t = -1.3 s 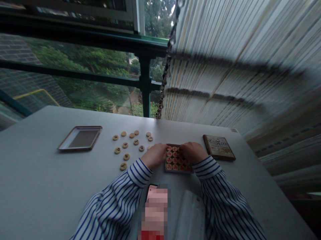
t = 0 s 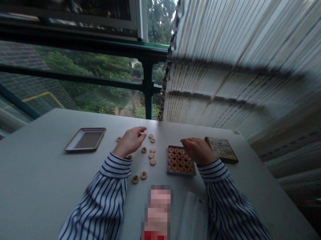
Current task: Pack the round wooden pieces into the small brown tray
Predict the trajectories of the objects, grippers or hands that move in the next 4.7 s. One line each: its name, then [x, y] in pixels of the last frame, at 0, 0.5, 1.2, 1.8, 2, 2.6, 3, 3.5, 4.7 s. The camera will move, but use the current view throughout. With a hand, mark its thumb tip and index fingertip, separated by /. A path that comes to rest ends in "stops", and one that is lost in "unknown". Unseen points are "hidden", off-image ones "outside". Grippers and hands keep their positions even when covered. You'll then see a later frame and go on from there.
round wooden chess piece: [151, 136] [151, 136] [148, 133] [145, 131] [141, 129] [139, 130] [138, 131] [143, 133] [148, 137]
left hand: [146, 134]/[147, 129] [132, 130]/[134, 126] [136, 135]/[138, 131] [136, 135]/[139, 130] [139, 135]/[140, 129] [140, 133]/[141, 131] [139, 134]/[141, 132] [132, 134]/[134, 128] [135, 138]/[137, 140]
right hand: [184, 145]/[182, 144] [175, 140]/[172, 138] [150, 135]/[151, 135] [145, 131]/[145, 131] [142, 129]/[142, 130] [141, 129]/[140, 130] [140, 131]/[140, 130] [145, 134]/[142, 132] [148, 137]/[152, 140]

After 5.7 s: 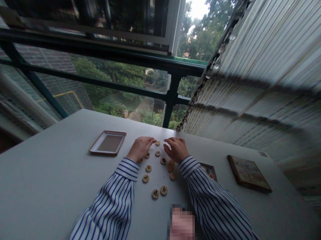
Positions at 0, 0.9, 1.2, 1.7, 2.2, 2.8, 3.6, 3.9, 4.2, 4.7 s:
round wooden chess piece: hidden [155, 144] [152, 147] [151, 151] stops
round wooden chess piece: [157, 143] [157, 143] [157, 143] [157, 143] [157, 143] [158, 144] [155, 139] stops
left hand: [155, 140]/[156, 141] [154, 141]/[157, 141] [152, 144]/[154, 146] [153, 148]/[153, 149] [153, 149]/[154, 149] [146, 142]/[148, 141] [151, 142]/[152, 137] [154, 142]/[155, 138] [153, 141]/[154, 136] [149, 141]/[153, 136]
right hand: [165, 145]/[164, 141] [159, 148]/[159, 143] [160, 147]/[159, 143] [161, 147]/[160, 143] [161, 145]/[161, 141] [158, 144]/[157, 144] [156, 137]/[154, 139] [155, 136]/[153, 138] [154, 138]/[153, 137] [153, 141]/[153, 138]

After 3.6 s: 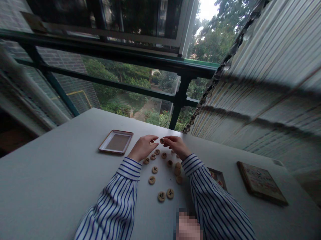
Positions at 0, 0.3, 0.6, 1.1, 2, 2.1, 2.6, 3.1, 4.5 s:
round wooden chess piece: [162, 141] [161, 140] [160, 139] [160, 140] [165, 149] stops
round wooden chess piece: hidden hidden hidden hidden hidden hidden [152, 138] [153, 137] [182, 146]
left hand: [159, 143]/[160, 138] [161, 143]/[163, 139] [161, 143]/[162, 138] [156, 142]/[160, 138] [155, 143]/[156, 143] [156, 140]/[157, 139] [155, 135]/[156, 135] [154, 134]/[155, 132] [186, 152]/[183, 142]
right hand: [164, 138]/[161, 140] [163, 138]/[161, 139] [161, 139]/[161, 138] [160, 142]/[160, 139] [166, 148]/[168, 147] [166, 148]/[168, 146] [166, 146]/[167, 141] [165, 144]/[165, 139] [223, 163]/[218, 154]

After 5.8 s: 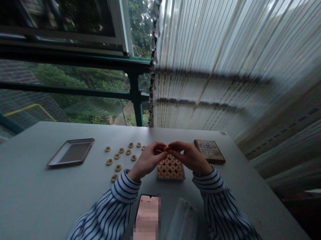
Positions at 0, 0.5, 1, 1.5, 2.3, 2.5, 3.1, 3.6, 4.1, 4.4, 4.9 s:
round wooden chess piece: [167, 149] [168, 149] [167, 150] [168, 151] [176, 149] [178, 149] [179, 152] [178, 155] stops
left hand: [169, 153]/[168, 148] [168, 149]/[169, 148] [170, 153]/[173, 150] [168, 151]/[169, 151] [164, 152]/[164, 148] [163, 153]/[162, 148] [160, 153]/[159, 149] [161, 155]/[159, 151] [160, 155]/[159, 152] stops
right hand: [170, 152]/[167, 149] [168, 153]/[167, 150] [169, 151]/[169, 152] [168, 157]/[166, 150] [176, 150]/[173, 149] [177, 150]/[175, 149] [180, 152]/[178, 153] [178, 154]/[180, 155] stops

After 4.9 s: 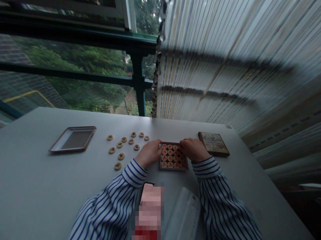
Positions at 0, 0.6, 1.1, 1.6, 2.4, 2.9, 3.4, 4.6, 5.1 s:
left hand: [163, 147]/[163, 144] [163, 147]/[163, 144] [163, 148]/[163, 145] [163, 148]/[163, 145] [163, 148]/[163, 145] [163, 148]/[163, 144] [163, 147]/[162, 143] [161, 174]/[162, 162] [161, 175]/[162, 163]
right hand: [181, 146]/[183, 147] [182, 147]/[182, 149] [182, 146]/[184, 147] [180, 146]/[184, 147] [182, 147]/[182, 148] [184, 146]/[183, 146] [185, 145]/[185, 145] [189, 163]/[184, 156] [187, 163]/[182, 156]

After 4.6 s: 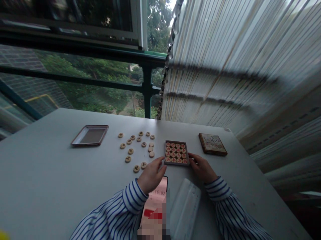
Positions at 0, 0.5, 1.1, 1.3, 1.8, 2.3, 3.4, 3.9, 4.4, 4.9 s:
round wooden chess piece: [143, 165] [143, 165] [143, 165] [143, 165] [143, 165] [144, 165] [145, 161] [148, 159] [159, 151] [166, 151]
left hand: [165, 166]/[166, 157] [166, 167]/[167, 158] [154, 159]/[155, 153] [144, 156]/[145, 150] [144, 164]/[144, 157] [145, 167]/[145, 158] [146, 164]/[146, 158] [149, 163]/[149, 157] [161, 157]/[160, 150] [166, 156]/[166, 149]
right hand: [190, 159]/[186, 154] [188, 159]/[184, 154] [191, 157]/[188, 151] [190, 156]/[186, 151] [159, 163]/[155, 159] [156, 167]/[153, 163] [158, 166]/[154, 162] [162, 160]/[158, 157] [167, 155]/[163, 151] [174, 155]/[171, 152]

